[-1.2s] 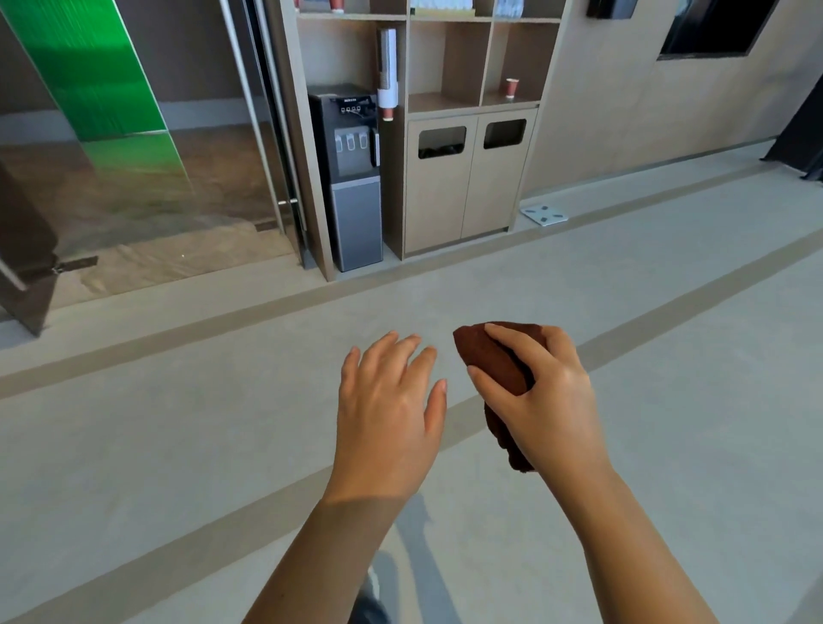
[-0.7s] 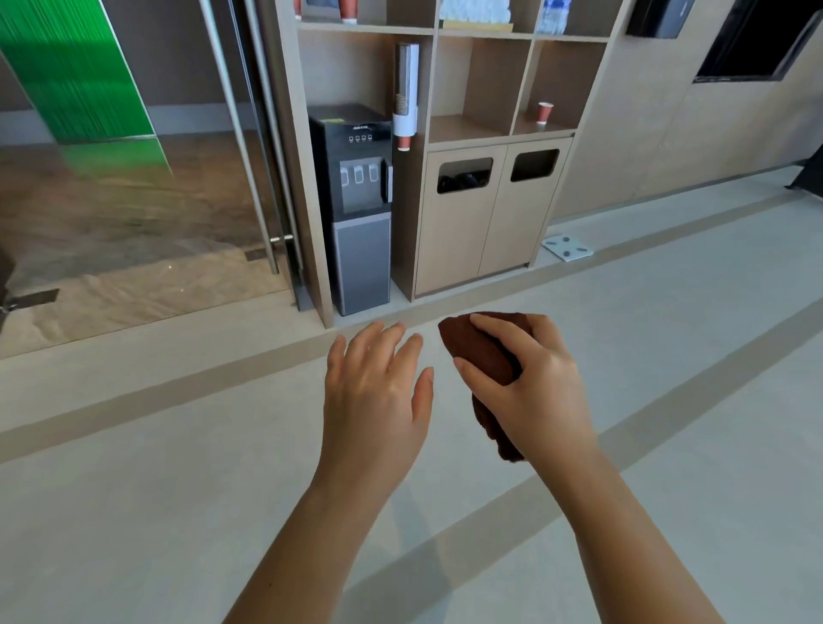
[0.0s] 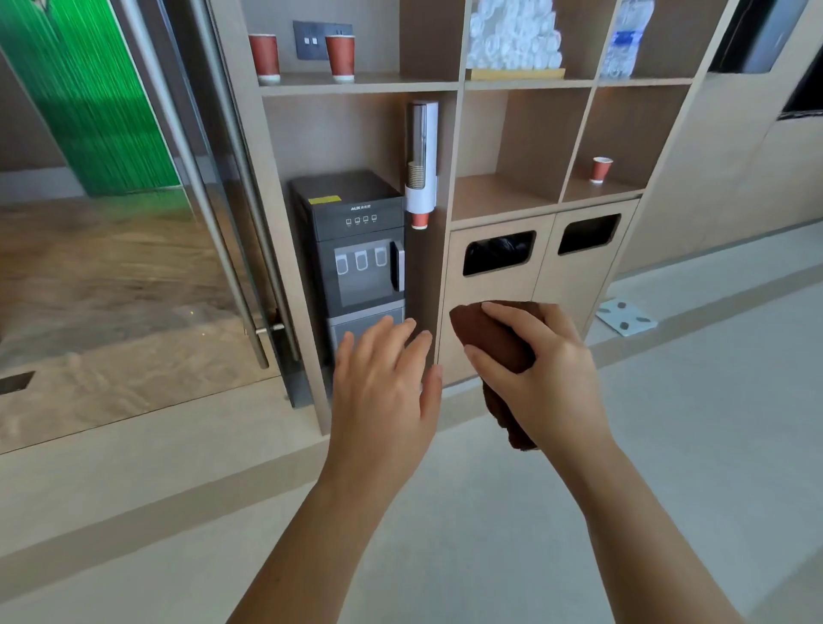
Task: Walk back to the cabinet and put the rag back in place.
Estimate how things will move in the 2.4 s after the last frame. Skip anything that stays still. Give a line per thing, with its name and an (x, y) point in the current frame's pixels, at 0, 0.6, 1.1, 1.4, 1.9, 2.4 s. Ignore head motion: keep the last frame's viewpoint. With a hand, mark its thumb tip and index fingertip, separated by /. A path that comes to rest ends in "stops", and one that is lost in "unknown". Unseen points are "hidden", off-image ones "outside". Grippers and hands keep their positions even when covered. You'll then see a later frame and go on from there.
dark brown rag: (499, 358) (427, 182) (419, 116) (422, 78) (418, 66) (417, 65)
left hand: (428, 374)/(419, 345) (393, 188)/(390, 172) (388, 113)/(384, 105) (397, 82)/(395, 72) (392, 68)/(387, 60) (394, 66)/(386, 63)
right hand: (473, 346)/(479, 306) (410, 174)/(416, 151) (407, 109)/(411, 89) (410, 70)/(413, 51) (404, 57)/(407, 44) (400, 71)/(401, 58)

